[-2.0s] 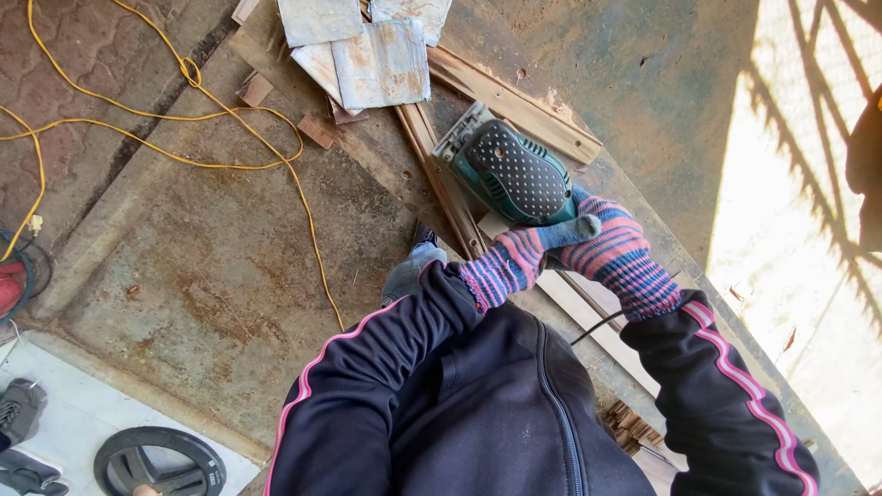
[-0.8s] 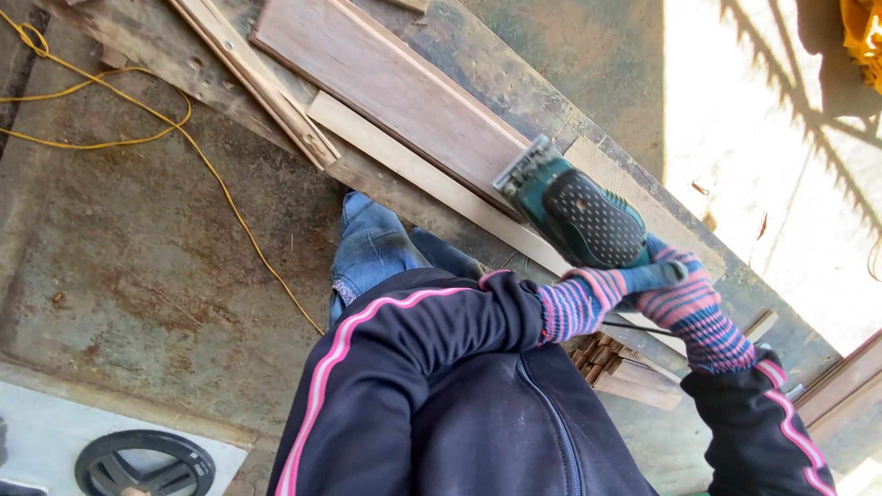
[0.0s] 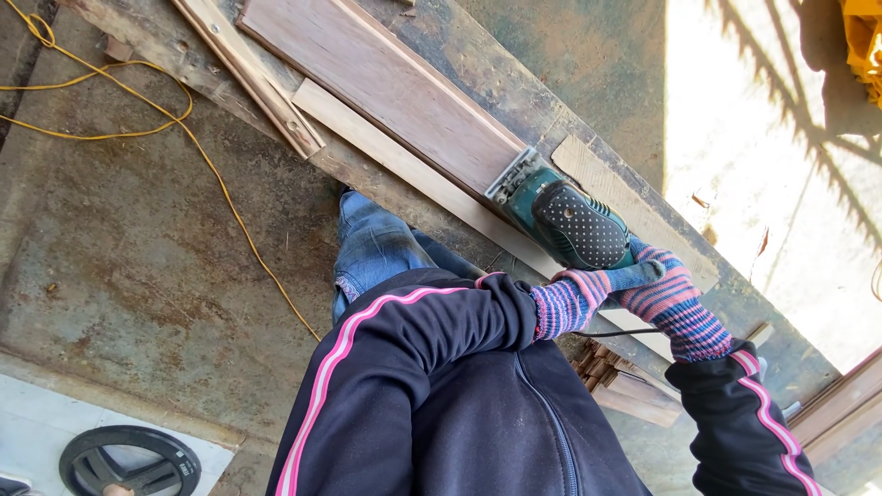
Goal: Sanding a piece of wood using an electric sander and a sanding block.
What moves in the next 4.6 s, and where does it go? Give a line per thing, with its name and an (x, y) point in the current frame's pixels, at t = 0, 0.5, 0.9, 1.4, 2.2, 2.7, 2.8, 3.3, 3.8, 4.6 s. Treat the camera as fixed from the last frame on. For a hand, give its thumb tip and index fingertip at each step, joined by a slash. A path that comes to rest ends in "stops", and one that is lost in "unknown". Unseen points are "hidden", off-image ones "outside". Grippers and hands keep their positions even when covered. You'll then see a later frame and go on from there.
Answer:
teal and black electric sander: (568, 218) (547, 204) (522, 188) (491, 168) (414, 115) (359, 81) (342, 73) outside (386, 72) (579, 225)
left hand: (649, 266)/(646, 279) (632, 256)/(631, 262) (607, 235)/(607, 251) (572, 229)/(584, 210) (498, 160)/(513, 169) (427, 158)/(452, 125) (417, 149)/(440, 117) (315, 61)/(345, 52) (457, 148)/(484, 134) (643, 300)/(675, 275)
right hand: (628, 321)/(635, 301) (581, 271)/(590, 250) (565, 259)/(575, 238) (539, 236)/(553, 218) (471, 192)/(485, 167) (415, 152)/(431, 124) (395, 140)/(413, 111) (301, 92)/(323, 57) (456, 159)/(462, 132) (613, 289)/(626, 276)

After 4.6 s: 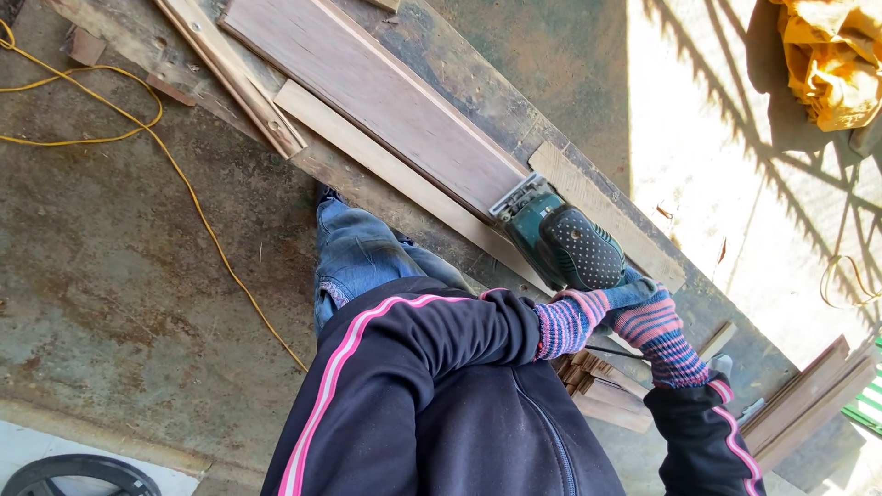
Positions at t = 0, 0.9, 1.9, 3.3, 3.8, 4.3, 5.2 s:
teal and black electric sander: (565, 240) (549, 226) (512, 190) (382, 107) (281, 56) (398, 92) (564, 224)
left hand: (626, 311)/(655, 286) (605, 293)/(638, 269) (555, 265)/(571, 229) (454, 177)/(473, 152) (374, 128)/(376, 87) (464, 148)/(493, 150) (649, 270)/(652, 271)
right hand: (599, 300)/(610, 288) (586, 289)/(586, 270) (546, 256)/(555, 223) (416, 178)/(428, 145) (340, 142)/(354, 109) (465, 185)/(472, 150) (600, 293)/(610, 274)

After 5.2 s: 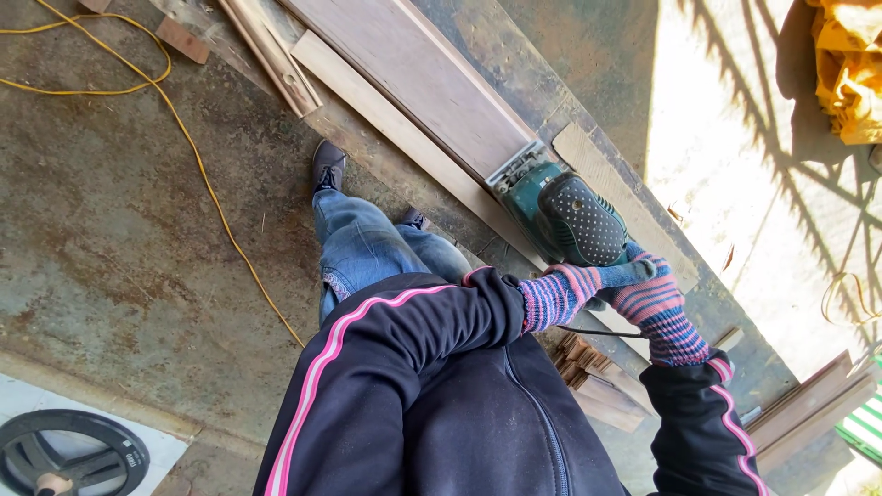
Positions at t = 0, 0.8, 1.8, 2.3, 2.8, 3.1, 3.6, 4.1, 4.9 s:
teal and black electric sander: (568, 211) (549, 182) (440, 96) (389, 53) outside outside (467, 100) (563, 216) (544, 201)
left hand: (651, 262)/(655, 266) (628, 248)/(629, 239) (498, 195)/(528, 144) (473, 104)/(491, 121) (360, 27)/(402, 38) outside (531, 180)/(548, 189) (608, 298)/(617, 292) (598, 269)/(609, 265)
right hand: (598, 286)/(610, 267) (575, 254)/(583, 225) (470, 173)/(479, 139) (416, 132)/(432, 95) (334, 78)/(349, 32) (264, 21)/outside (504, 196)/(516, 164) (577, 287)/(591, 261) (570, 265)/(585, 247)

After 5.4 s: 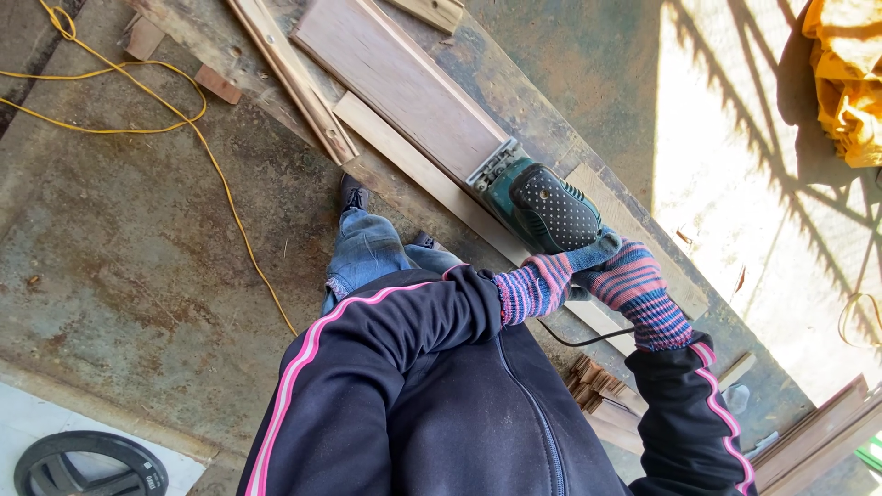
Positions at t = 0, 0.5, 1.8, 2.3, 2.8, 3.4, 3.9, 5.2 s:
teal and black electric sander: (540, 203) (501, 166) (307, 16) outside (533, 182) (571, 226) (556, 208) (437, 122)
left hand: (611, 249)/(612, 266) (567, 222)/(580, 225) (402, 95)/(418, 79) (360, 55)/(400, 55) (599, 248)/(607, 265) (602, 314)/(639, 278) (611, 267)/(619, 266) (501, 182)/(519, 182)
right hand: (570, 270)/(581, 244) (531, 236)/(544, 212) (325, 93)/(338, 48) (313, 82)/(333, 14) (545, 264)/(568, 232) (589, 297)/(608, 271) (584, 279)/(595, 252) (461, 195)/(474, 165)

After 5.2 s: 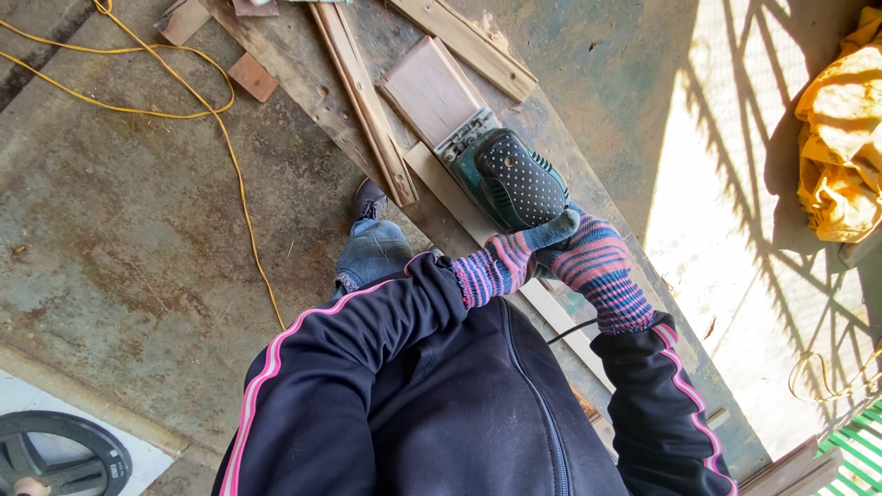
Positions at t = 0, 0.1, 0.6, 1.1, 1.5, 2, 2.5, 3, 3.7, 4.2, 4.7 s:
teal and black electric sander: (509, 175) (499, 167) (448, 118) (386, 29) (478, 104) (588, 255) (583, 262) (571, 251) (527, 191) (499, 142) (469, 87)
left hand: (557, 236)/(569, 236) (551, 222)/(564, 230) (505, 168)/(524, 172) (439, 82)/(469, 103) (535, 170)/(543, 181) (646, 320)/(642, 310) (631, 345)/(633, 310) (600, 320)/(634, 300) (581, 241)/(586, 250) (536, 193)/(545, 204) (508, 135)/(522, 144)
right hand: (532, 249)/(543, 222) (523, 241)/(536, 216) (473, 198)/(489, 165) (415, 122)/(433, 89) (497, 199)/(517, 164) (600, 329)/(618, 308) (598, 332)/(613, 306) (589, 317)/(600, 293) (551, 260)/(555, 245) (519, 217)/(536, 217) (490, 166)/(506, 148)

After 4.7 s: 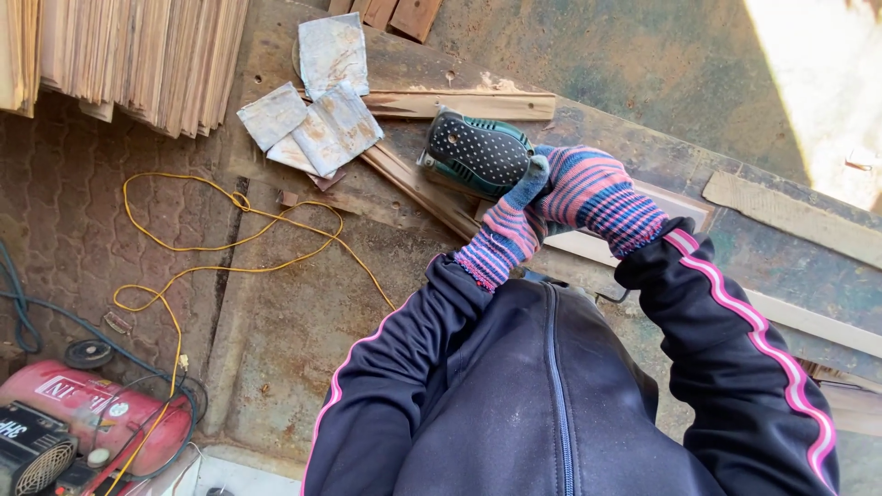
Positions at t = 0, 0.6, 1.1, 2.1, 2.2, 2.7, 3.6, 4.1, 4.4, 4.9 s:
teal and black electric sander: (477, 154) (355, 149) (641, 194) (689, 214) (682, 213) (636, 190) (515, 148) (445, 131) (370, 130) (401, 111)
left hand: (533, 169)/(555, 160) (413, 157)/(438, 141) (747, 230)/(742, 236) (765, 275)/(796, 227) (759, 270)/(790, 224) (699, 228)/(725, 186) (555, 189)/(563, 150) (509, 156)/(509, 113) (468, 171)/(467, 129) (561, 228)/(573, 175)
right hand: (533, 205)/(539, 179) (421, 195)/(418, 166) (693, 263)/(698, 229) (750, 270)/(749, 240) (748, 270)/(747, 239) (701, 237)/(698, 214) (571, 199)/(583, 175) (499, 183)/(511, 154) (431, 177)/(430, 146) (483, 180)/(481, 143)

